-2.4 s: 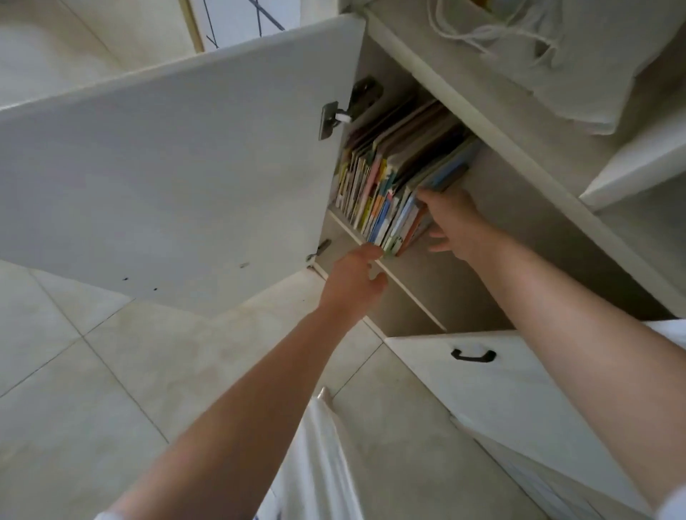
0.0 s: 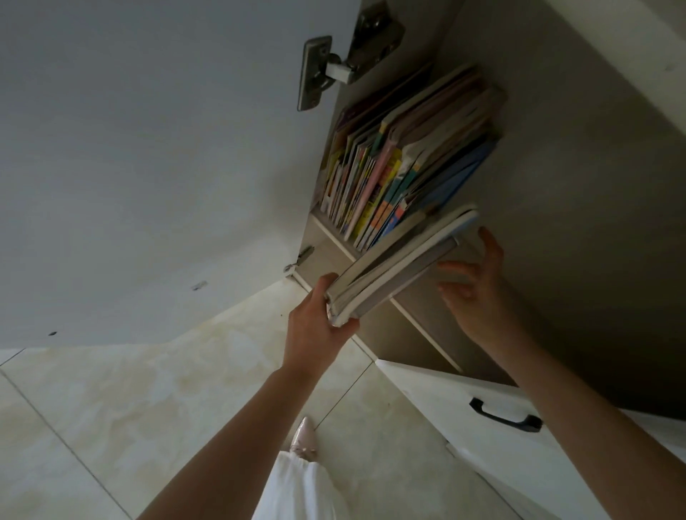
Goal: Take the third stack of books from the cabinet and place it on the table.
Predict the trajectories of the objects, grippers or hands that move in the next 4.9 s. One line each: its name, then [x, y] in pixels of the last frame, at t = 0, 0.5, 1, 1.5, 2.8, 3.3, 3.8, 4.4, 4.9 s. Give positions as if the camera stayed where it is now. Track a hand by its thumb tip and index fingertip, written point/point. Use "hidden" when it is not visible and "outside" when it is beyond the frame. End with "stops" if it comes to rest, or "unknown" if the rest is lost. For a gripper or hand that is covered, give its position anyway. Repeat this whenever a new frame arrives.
book stack with orange book on top: [402, 265] [380, 277] [397, 291] outside hidden hidden hidden hidden hidden
left hand: [366, 314]/[344, 273] [351, 310]/[338, 273] [354, 333]/[340, 284] outside/[185, 457] unknown
right hand: [436, 284]/[474, 227] [414, 280]/[412, 237] [425, 304]/[424, 272] outside/[447, 426] unknown

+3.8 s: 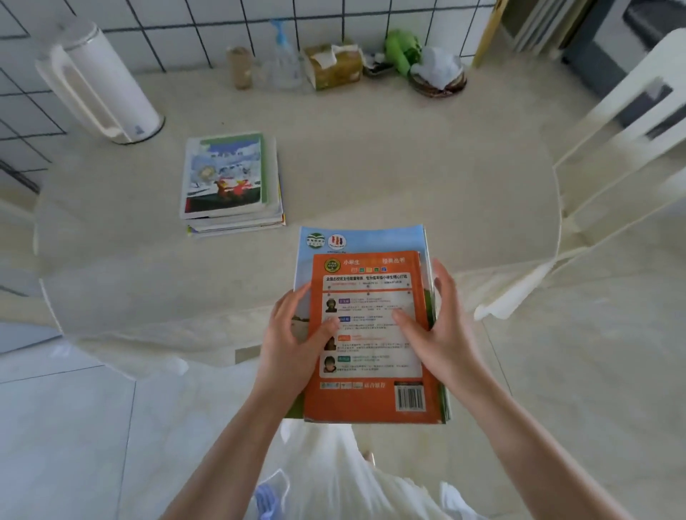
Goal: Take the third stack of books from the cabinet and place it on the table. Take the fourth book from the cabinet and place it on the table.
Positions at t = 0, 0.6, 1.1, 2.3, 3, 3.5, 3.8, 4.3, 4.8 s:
book stack with orange book on top: [368, 325] [343, 242] [351, 216] [343, 217] [242, 175] stops
left hand: [336, 314]/[317, 282] [313, 218]/[276, 182] [317, 216]/[309, 188] [307, 213]/[298, 182] [191, 136]/[181, 147] [190, 146]/[189, 156] [188, 144]/[184, 155] [188, 130]/[176, 117] [287, 186]/[298, 178]
right hand: [390, 310]/[426, 259] [358, 223]/[363, 212] [371, 212]/[370, 186] [367, 211]/[366, 193] [245, 136]/[255, 131] [238, 139]/[246, 133] [234, 143]/[241, 132] [253, 149]/[272, 135] [333, 217]/[346, 201]

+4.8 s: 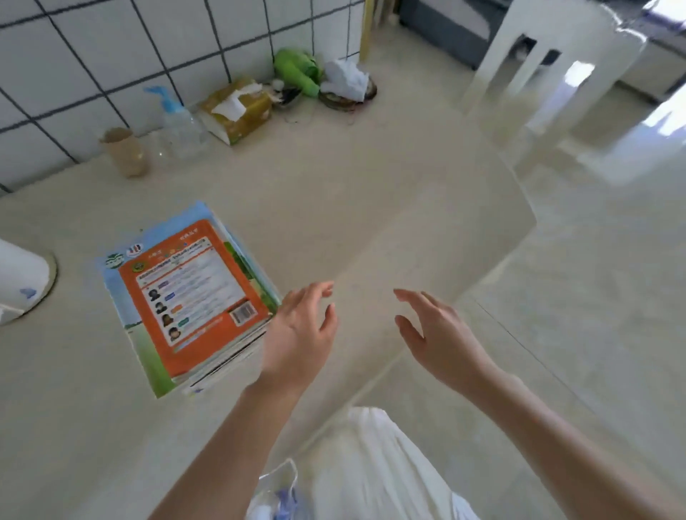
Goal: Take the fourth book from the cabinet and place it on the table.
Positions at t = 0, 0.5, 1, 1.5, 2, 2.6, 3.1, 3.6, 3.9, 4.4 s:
left hand: [329, 306]/[329, 288] [551, 469]/[562, 449] outside outside outside outside outside outside outside outside
right hand: [398, 316]/[395, 289] outside/[656, 516] outside outside unknown

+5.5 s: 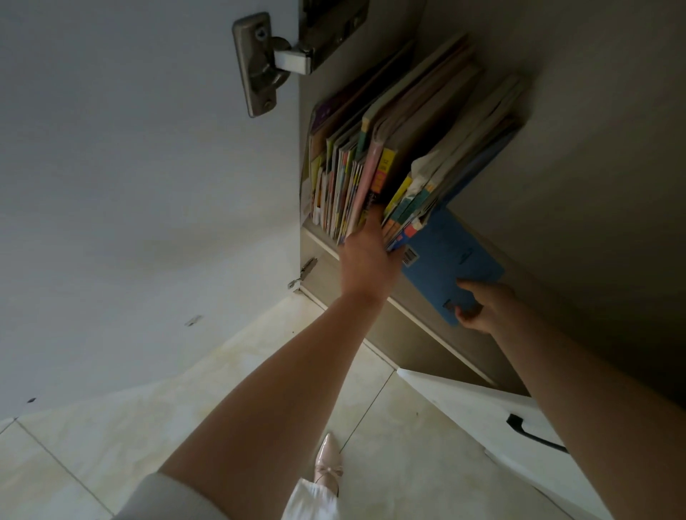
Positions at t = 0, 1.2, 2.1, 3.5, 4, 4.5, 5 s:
book stack with blue bear book on top: [450, 177] [418, 252] [401, 316] hidden hidden hidden hidden
left hand: [399, 238]/[379, 198] [395, 341]/[380, 290] [361, 388]/[338, 330] unknown
right hand: [450, 280]/[465, 283] [408, 303]/[415, 282] [438, 346]/[433, 306] unknown

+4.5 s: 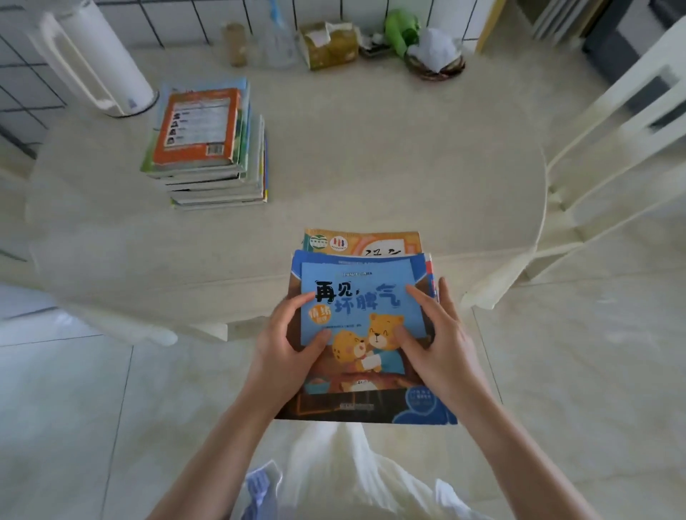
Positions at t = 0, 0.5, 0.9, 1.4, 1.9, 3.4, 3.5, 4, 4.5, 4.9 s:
book stack with blue bear book on top: [362, 328] [347, 205] [355, 173] [336, 157] [338, 171] [319, 153] [315, 148] [315, 136] [318, 152] [313, 157]
left hand: [328, 329]/[312, 295] [316, 206]/[306, 180] [329, 173]/[311, 148] [313, 168]/[295, 142] [307, 171]/[297, 161] [294, 191]/[288, 170] [288, 182]/[282, 165] [282, 142]/[278, 145] [288, 155]/[281, 152] [291, 164]/[272, 154]
right hand: [393, 328]/[405, 285] [370, 195]/[400, 154] [378, 158]/[383, 151] [360, 160]/[364, 134] [367, 180]/[367, 166] [353, 147]/[349, 138] [347, 134]/[343, 130] [332, 125]/[334, 125] [335, 148]/[336, 146] [330, 146]/[333, 150]

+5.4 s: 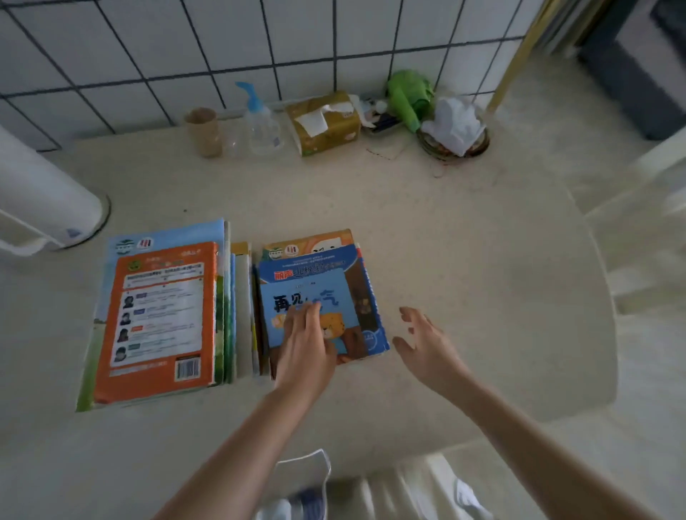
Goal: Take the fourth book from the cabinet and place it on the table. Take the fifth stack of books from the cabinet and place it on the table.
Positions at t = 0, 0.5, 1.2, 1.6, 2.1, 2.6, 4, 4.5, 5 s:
left hand: [328, 337]/[314, 299] [422, 488]/[447, 473] outside outside unknown
right hand: [396, 338]/[402, 310] outside/[482, 515] outside unknown

